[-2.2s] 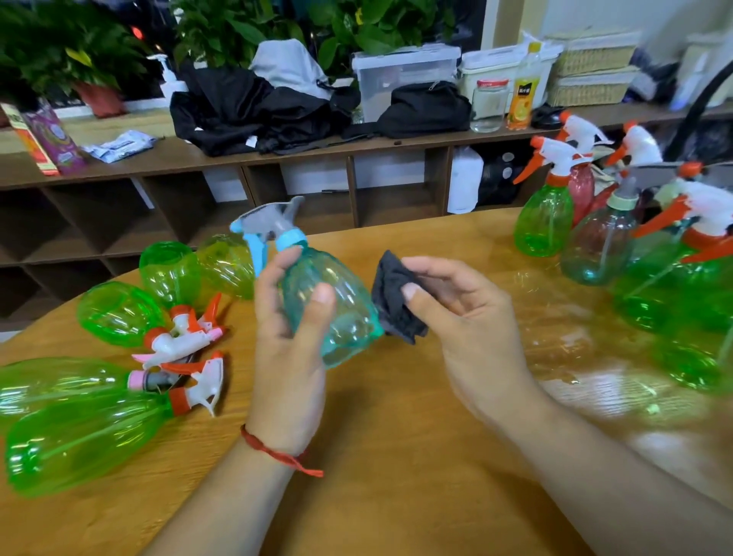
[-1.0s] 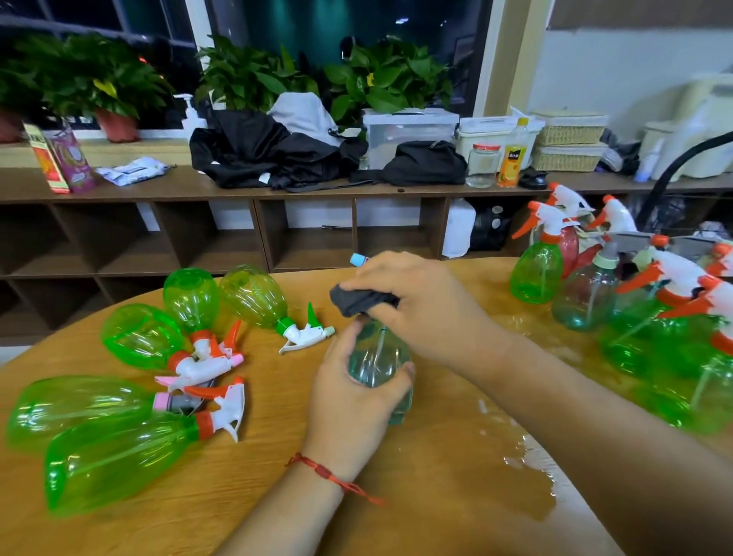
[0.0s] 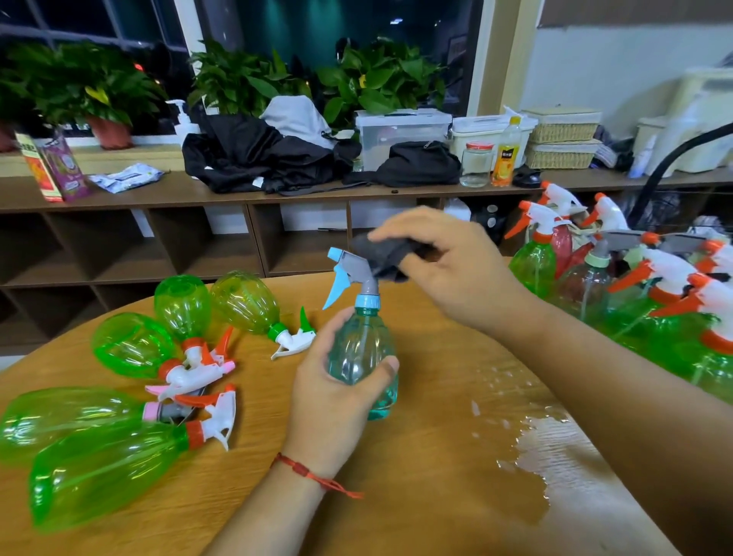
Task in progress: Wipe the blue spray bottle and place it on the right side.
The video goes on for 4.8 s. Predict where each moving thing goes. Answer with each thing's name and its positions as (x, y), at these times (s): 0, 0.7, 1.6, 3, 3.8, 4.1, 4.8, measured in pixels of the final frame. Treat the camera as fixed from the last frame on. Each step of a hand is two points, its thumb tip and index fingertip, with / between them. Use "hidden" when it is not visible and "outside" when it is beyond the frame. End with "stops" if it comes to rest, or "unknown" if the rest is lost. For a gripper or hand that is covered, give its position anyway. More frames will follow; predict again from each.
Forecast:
translucent blue spray bottle: (363, 347) (356, 347) (379, 318) (372, 345) (362, 341) stops
dark gray cloth: (392, 254) (413, 274) (425, 341) (386, 250) (393, 270) (412, 235) (403, 242)
left hand: (395, 364)/(361, 312) (385, 366)/(356, 311) (358, 322)/(344, 292) (376, 346)/(354, 300) (361, 335)/(340, 295) (360, 334)/(337, 296) (356, 338)/(337, 292)
right hand: (409, 258)/(376, 240) (432, 265)/(397, 261) (403, 341)/(396, 314) (379, 252)/(382, 228) (409, 277)/(386, 256) (408, 249)/(411, 220) (396, 257)/(390, 228)

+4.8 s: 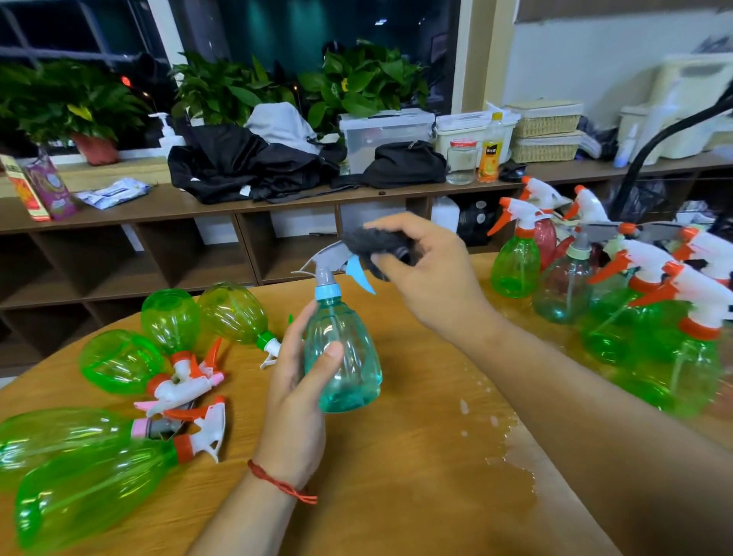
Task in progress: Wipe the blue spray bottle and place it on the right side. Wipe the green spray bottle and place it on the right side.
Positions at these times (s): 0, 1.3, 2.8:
translucent blue spray bottle: (340, 345) outside outside
dark gray cloth: (379, 246) outside (328, 400)
left hand: (337, 345)/(317, 300) outside (266, 424)/(258, 399)
right hand: (375, 262)/(365, 234) outside (327, 407)/(323, 374)

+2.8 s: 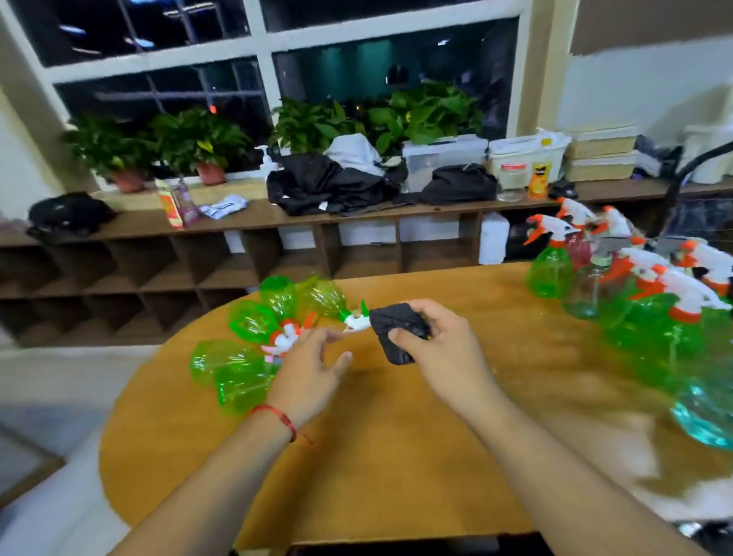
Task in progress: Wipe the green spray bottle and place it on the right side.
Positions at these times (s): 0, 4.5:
dark gray cloth: (397, 329) (437, 303)
green spray bottle with white and orange trigger head: (245, 386) (421, 324)
left hand: (354, 354)/(349, 340) (404, 301)/(408, 291)
right hand: (396, 334)/(396, 313) (446, 309)/(429, 292)

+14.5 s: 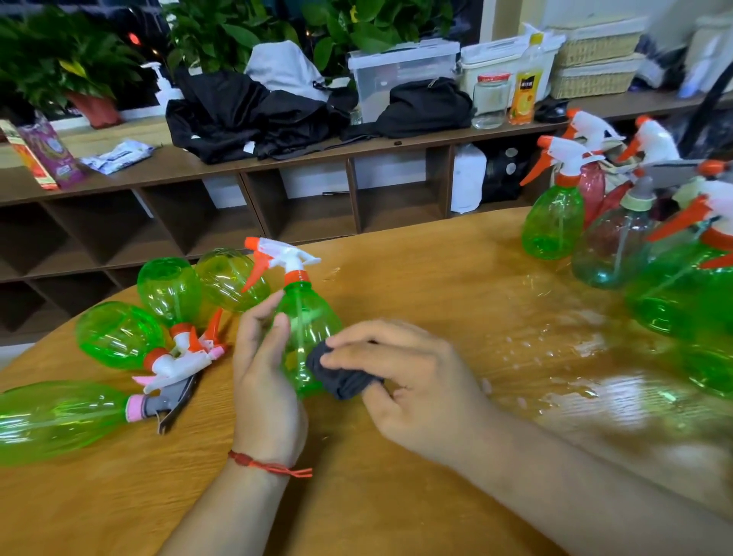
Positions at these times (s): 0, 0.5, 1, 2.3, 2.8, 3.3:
dark gray cloth: hidden (391, 312) (361, 347) hidden (397, 298) (392, 308)
green spray bottle with white and orange trigger head: (307, 334) (367, 354) (307, 328) (315, 325) (331, 331) (348, 336)
left hand: (291, 321)/(288, 302) (346, 336)/(350, 302) (273, 309)/(285, 293) (290, 307)/(289, 287) unknown

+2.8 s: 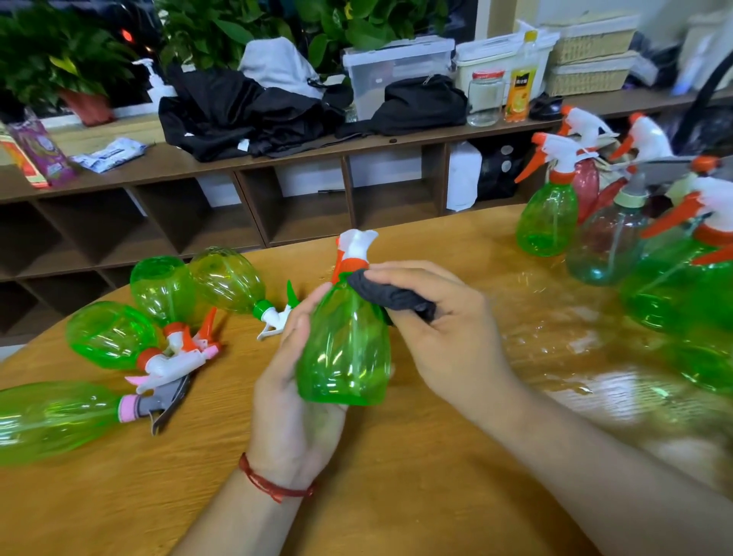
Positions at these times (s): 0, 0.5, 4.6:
green spray bottle with white and orange trigger head: (325, 329) (342, 334) (308, 324)
right hand: (392, 303)/(371, 274) (396, 313)/(370, 286) (376, 317)/(370, 289)

